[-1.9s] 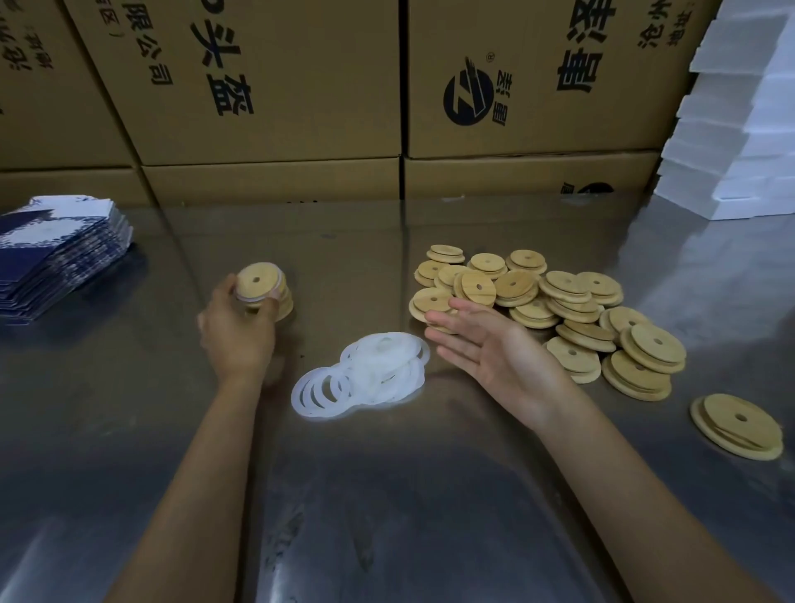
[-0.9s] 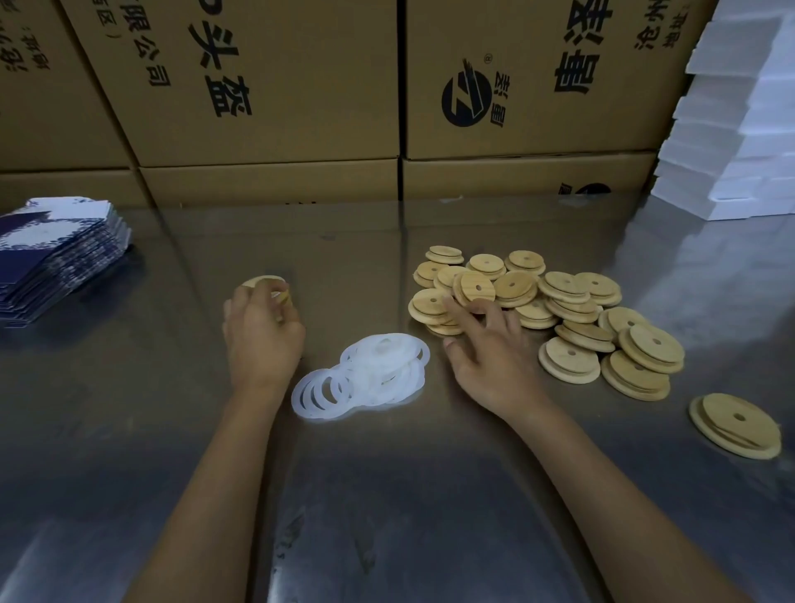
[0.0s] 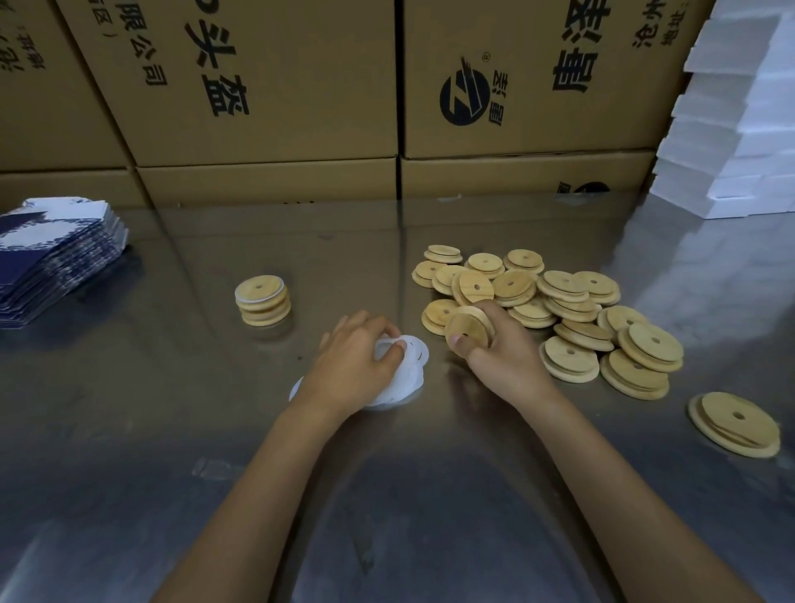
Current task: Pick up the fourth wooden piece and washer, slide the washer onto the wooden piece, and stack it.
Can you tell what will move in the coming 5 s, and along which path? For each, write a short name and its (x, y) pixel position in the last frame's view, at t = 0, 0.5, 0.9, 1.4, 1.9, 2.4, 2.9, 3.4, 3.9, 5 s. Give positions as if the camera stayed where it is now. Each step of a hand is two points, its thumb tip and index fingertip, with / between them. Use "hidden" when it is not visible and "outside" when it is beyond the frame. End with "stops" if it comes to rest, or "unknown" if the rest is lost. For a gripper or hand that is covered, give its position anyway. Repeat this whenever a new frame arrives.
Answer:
round wooden disc: (468, 331) (474, 328) (440, 344) (431, 344) (434, 343) (440, 340) (438, 327) (432, 319) (417, 320) (440, 321)
white ring washer: (390, 347) (399, 334) (440, 344) (433, 337) (434, 336) (437, 333) (437, 326) (431, 315) (417, 318) (439, 323)
left hand: (400, 335)/(398, 332) (395, 324)/(401, 326) (428, 329)/(435, 318) (411, 318)/(422, 304) (407, 321)/(424, 309) (408, 327)/(421, 314) (405, 327)/(413, 314) (403, 317)/(401, 315) (392, 308)/(390, 309) (409, 321)/(413, 329)
right hand: (454, 335)/(457, 321) (478, 313)/(465, 312) (456, 295)/(416, 324) (423, 338)/(409, 321) (433, 329)/(414, 323) (440, 326)/(422, 322) (441, 320)/(426, 309) (446, 312)/(428, 305) (443, 331)/(432, 314) (447, 320)/(436, 308)

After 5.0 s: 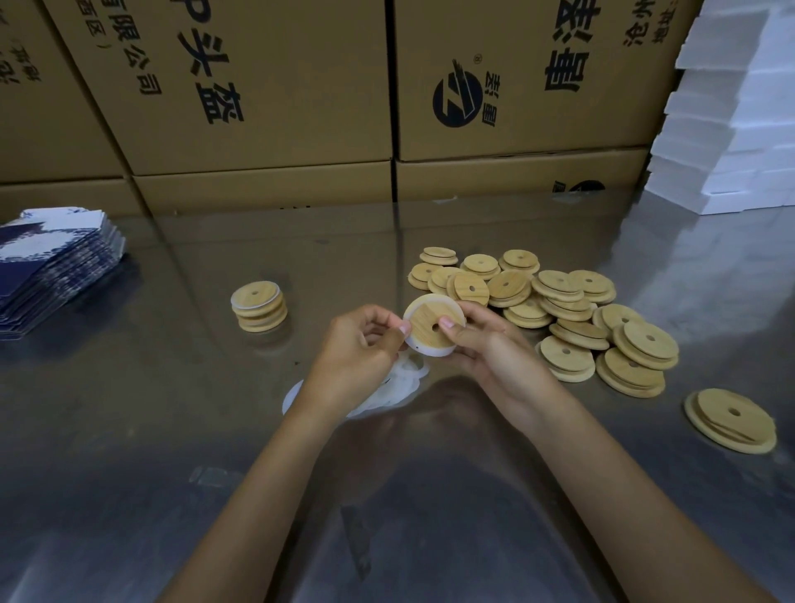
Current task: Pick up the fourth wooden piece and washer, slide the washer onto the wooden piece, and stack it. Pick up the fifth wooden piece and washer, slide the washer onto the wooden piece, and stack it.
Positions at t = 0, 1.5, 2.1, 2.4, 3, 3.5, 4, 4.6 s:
round wooden disc: (435, 323) (444, 320) (444, 319) (441, 317) (422, 310) (403, 304) (244, 296) (251, 291)
white ring washer: (434, 326) (441, 321) (442, 321) (439, 319) (422, 312) (403, 305) (244, 298) (251, 294)
left hand: (404, 324)/(407, 332) (422, 333)/(419, 342) (420, 333)/(427, 339) (419, 340)/(429, 340) (395, 324)/(398, 305) (396, 320)/(377, 304) (251, 308)/(249, 311) (247, 323)/(228, 297)
right hand: (441, 322)/(430, 311) (446, 311)/(434, 302) (448, 310)/(437, 305) (448, 307)/(437, 315) (435, 315)/(417, 330) (433, 314)/(416, 317) (447, 308)/(433, 315) (452, 311)/(437, 321)

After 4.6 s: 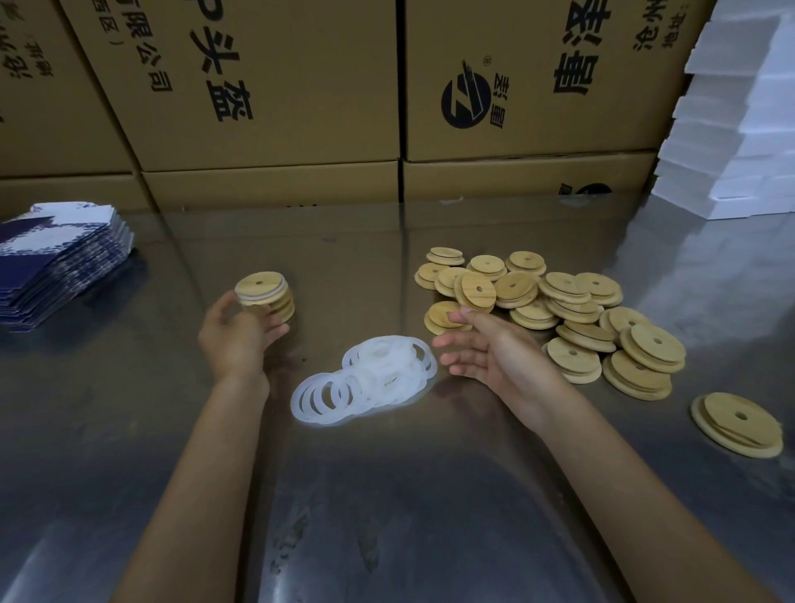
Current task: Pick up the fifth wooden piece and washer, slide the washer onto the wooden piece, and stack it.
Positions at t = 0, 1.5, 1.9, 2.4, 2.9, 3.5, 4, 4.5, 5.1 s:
round wooden disc: (443, 317) (457, 345) (476, 318) (427, 344) (430, 342) (435, 339) (441, 322) (441, 348) (442, 344)
white ring washer: hidden (393, 348) (429, 347) (431, 338) (432, 336) (434, 333) (440, 318) (441, 347) (442, 343)
left hand: (256, 318)/(237, 293) (379, 336)/(389, 340) (412, 331)/(415, 333) (415, 315)/(417, 314) (409, 317)/(414, 317) (405, 324)/(407, 332) (410, 325)/(410, 328) (419, 327)/(419, 329) (413, 331)/(414, 333)
right hand: (460, 311)/(445, 320) (453, 345)/(469, 323) (471, 318)/(473, 301) (432, 334)/(416, 321) (438, 333)/(421, 318) (441, 330)/(424, 319) (450, 315)/(434, 301) (429, 347)/(421, 330) (431, 338)/(425, 330)

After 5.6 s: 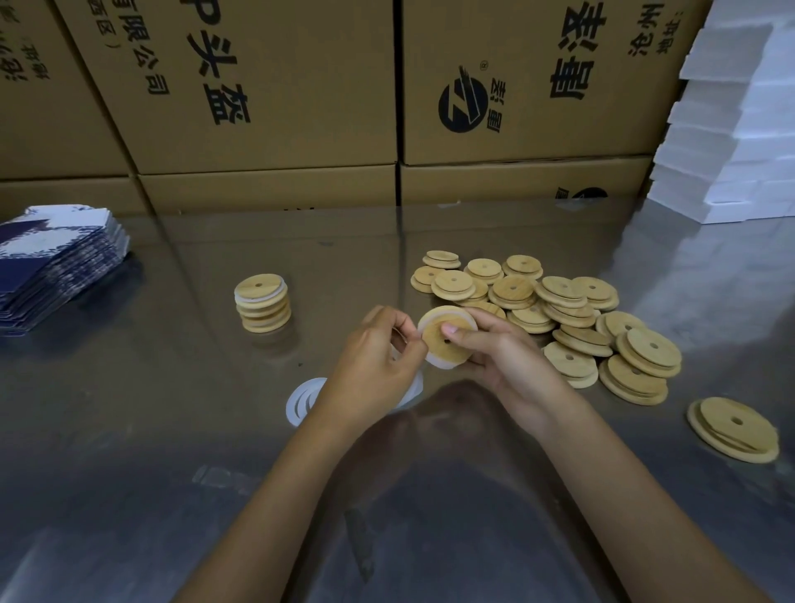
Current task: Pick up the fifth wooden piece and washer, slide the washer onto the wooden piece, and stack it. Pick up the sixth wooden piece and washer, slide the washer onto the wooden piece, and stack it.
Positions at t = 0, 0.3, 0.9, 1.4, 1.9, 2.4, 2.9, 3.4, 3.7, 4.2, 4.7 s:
round wooden disc: (447, 336) (445, 333) (437, 336) (448, 333) (445, 328) (437, 323) (435, 317) (353, 288) (245, 275) (255, 280) (255, 280)
white ring washer: (446, 337) (444, 335) (435, 336) (445, 334) (443, 329) (436, 325) (434, 319) (353, 289) (245, 277) (256, 283) (256, 283)
left hand: (416, 337)/(416, 341) (413, 327)/(414, 334) (407, 330)/(408, 335) (412, 336)/(420, 342) (419, 333)/(424, 343) (415, 328)/(415, 339) (406, 326)/(408, 337) (346, 289)/(329, 278) (247, 288)/(223, 278) (253, 304)/(219, 292) (267, 300)/(270, 284)
right hand: (444, 332)/(431, 323) (442, 326)/(431, 318) (436, 333)/(437, 319) (449, 326)/(440, 314) (446, 321)/(443, 311) (439, 324)/(448, 318) (441, 323)/(448, 314) (438, 324)/(433, 317) (451, 323)/(448, 316) (450, 323)/(450, 313) (463, 323)/(461, 315)

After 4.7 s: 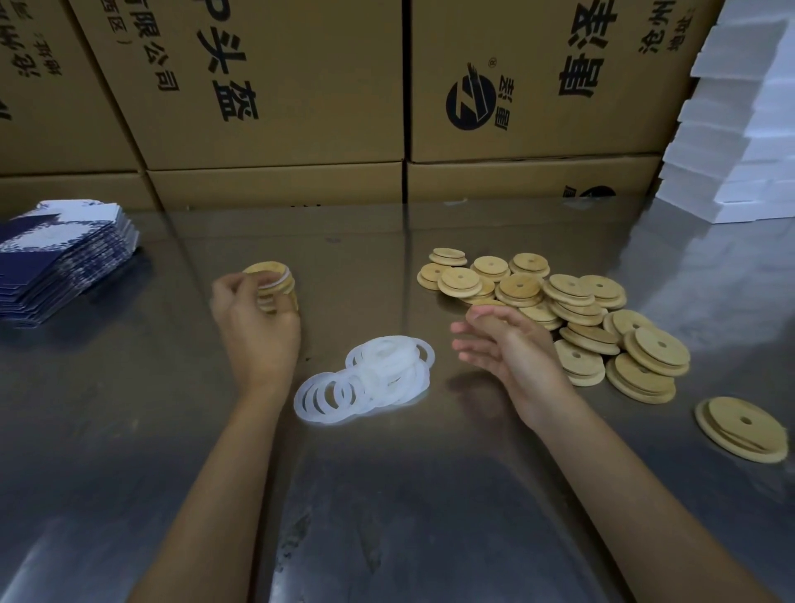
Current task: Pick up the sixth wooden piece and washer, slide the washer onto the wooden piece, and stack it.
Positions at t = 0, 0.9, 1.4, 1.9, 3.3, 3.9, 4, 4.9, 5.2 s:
round wooden disc: (488, 306) (474, 336) (465, 333) (431, 337) (447, 320) (437, 343) (436, 342) (443, 335) (441, 332)
white ring washer: hidden (393, 343) (363, 329) (433, 343) (446, 317) (437, 342) (436, 341) (441, 334) (440, 332)
left hand: (275, 295)/(278, 279) (400, 339)/(402, 327) (392, 326)/(375, 334) (443, 315)/(439, 314) (418, 314)/(411, 310) (415, 320)/(418, 324) (413, 320)/(417, 324) (421, 330)/(418, 326) (409, 327)/(413, 331)
right hand: (470, 319)/(468, 311) (471, 351)/(470, 323) (463, 342)/(456, 329) (438, 310)/(404, 324) (450, 313)/(429, 309) (439, 341)/(428, 327) (438, 339)/(426, 327) (444, 339)/(442, 323) (445, 337)/(446, 317)

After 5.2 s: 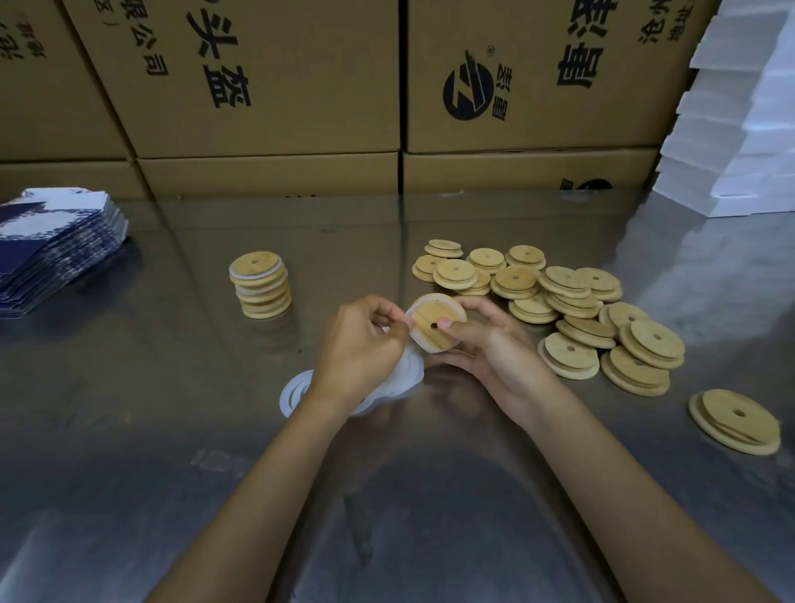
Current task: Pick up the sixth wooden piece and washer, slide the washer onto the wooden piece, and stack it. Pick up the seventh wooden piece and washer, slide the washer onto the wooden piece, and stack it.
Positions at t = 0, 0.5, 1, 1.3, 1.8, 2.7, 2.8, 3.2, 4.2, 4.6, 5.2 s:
round wooden disc: (436, 323) (445, 322) (443, 316) (441, 317) (448, 317) (451, 314) (453, 309) (431, 309) (376, 282) (252, 261) (246, 258)
white ring washer: (435, 323) (443, 324) (442, 317) (440, 318) (443, 321) (448, 316) (450, 311) (431, 309) (376, 286) (252, 265) (247, 260)
left hand: (403, 318)/(407, 322) (409, 328)/(413, 335) (419, 318)/(417, 339) (411, 322)/(414, 335) (407, 321)/(413, 331) (429, 328)/(435, 336) (428, 330)/(437, 336) (406, 309)/(402, 306) (395, 300)/(357, 267) (278, 272)/(230, 255) (262, 277)/(257, 272)
right hand: (440, 329)/(441, 309) (451, 322)/(444, 309) (449, 316)/(446, 303) (445, 319)/(447, 305) (447, 314)/(434, 305) (446, 311)/(454, 308) (448, 311)/(458, 308) (430, 313)/(423, 316) (437, 308)/(423, 306) (442, 315)/(429, 315) (442, 316)/(428, 322)

